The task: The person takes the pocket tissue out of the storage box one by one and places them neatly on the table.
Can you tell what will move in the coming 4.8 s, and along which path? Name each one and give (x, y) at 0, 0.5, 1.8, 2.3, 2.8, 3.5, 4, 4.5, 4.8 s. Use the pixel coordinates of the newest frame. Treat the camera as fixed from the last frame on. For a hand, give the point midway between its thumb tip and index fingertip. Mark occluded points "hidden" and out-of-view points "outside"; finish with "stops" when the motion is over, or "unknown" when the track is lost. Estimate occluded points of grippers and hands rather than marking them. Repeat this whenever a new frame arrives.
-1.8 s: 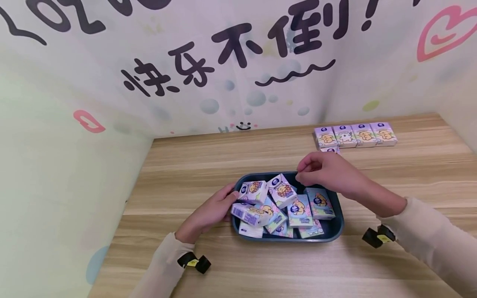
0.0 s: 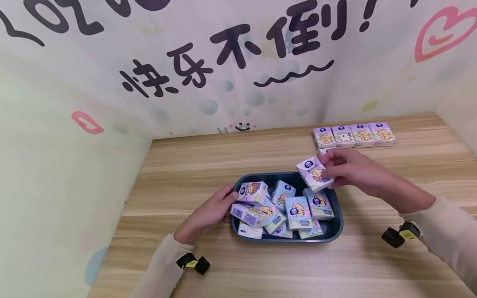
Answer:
purple pocket tissue pack: (314, 174) (345, 156) (352, 157) stops
right hand: (319, 168) (350, 153) (359, 157) (360, 158) (360, 157) (332, 155) (285, 169) (257, 179) (249, 185)

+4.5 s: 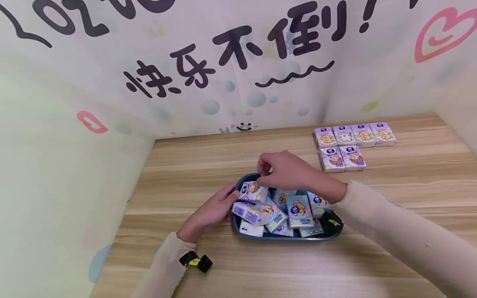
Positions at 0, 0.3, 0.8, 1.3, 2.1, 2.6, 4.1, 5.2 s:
purple pocket tissue pack: (253, 192) (253, 192) (257, 192) (289, 175) (354, 156) (377, 154) (375, 156) (373, 155)
right hand: (258, 178) (250, 184) (256, 182) (287, 167) (355, 149) (381, 150) (381, 151) (288, 165)

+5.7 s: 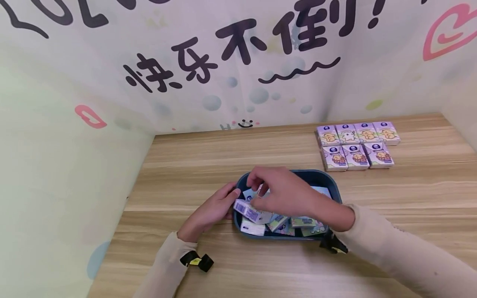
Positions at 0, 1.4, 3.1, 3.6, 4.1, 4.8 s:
purple pocket tissue pack: (251, 211) (287, 179) hidden hidden hidden hidden
right hand: (250, 196) (288, 173) unknown

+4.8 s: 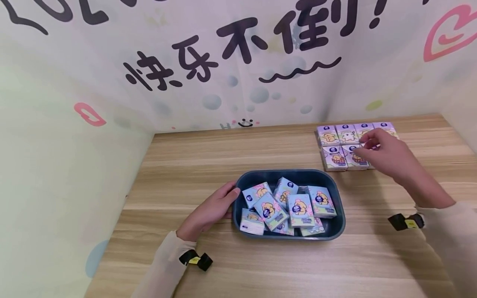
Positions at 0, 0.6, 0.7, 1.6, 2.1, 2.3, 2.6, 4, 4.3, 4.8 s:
blue pocket tissue pack: (271, 211) (271, 211) (271, 211) (269, 213) (273, 207) (287, 198) (313, 189) (343, 184) stops
right hand: (356, 147) (291, 171) (281, 177) (263, 203) (270, 194) (286, 185) (313, 177) (346, 175) stops

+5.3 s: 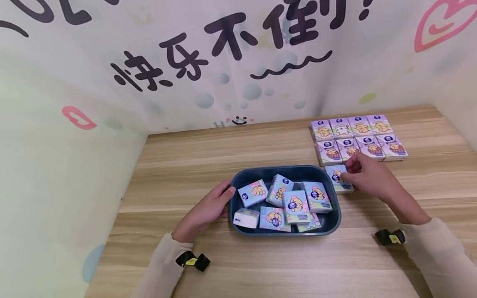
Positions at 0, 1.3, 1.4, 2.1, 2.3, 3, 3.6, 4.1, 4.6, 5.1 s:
blue pocket tissue pack: (297, 207) (297, 207) (297, 207) (293, 209) (294, 209) (302, 199) (346, 175) (368, 174) (366, 177) (364, 176)
right hand: (342, 171) (284, 183) (281, 187) (284, 206) (286, 205) (299, 188) (346, 163) (370, 163) (369, 168) (371, 168)

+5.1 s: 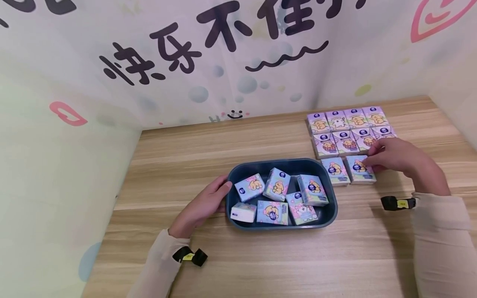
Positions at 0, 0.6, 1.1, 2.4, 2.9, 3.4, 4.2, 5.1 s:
blue pocket tissue pack: (313, 190) (313, 190) (313, 190) (309, 188) (310, 190) (310, 191) (317, 195) (375, 167)
right hand: (367, 161) (363, 159) (349, 155) (299, 189) (300, 190) (298, 193) (306, 190) (369, 158)

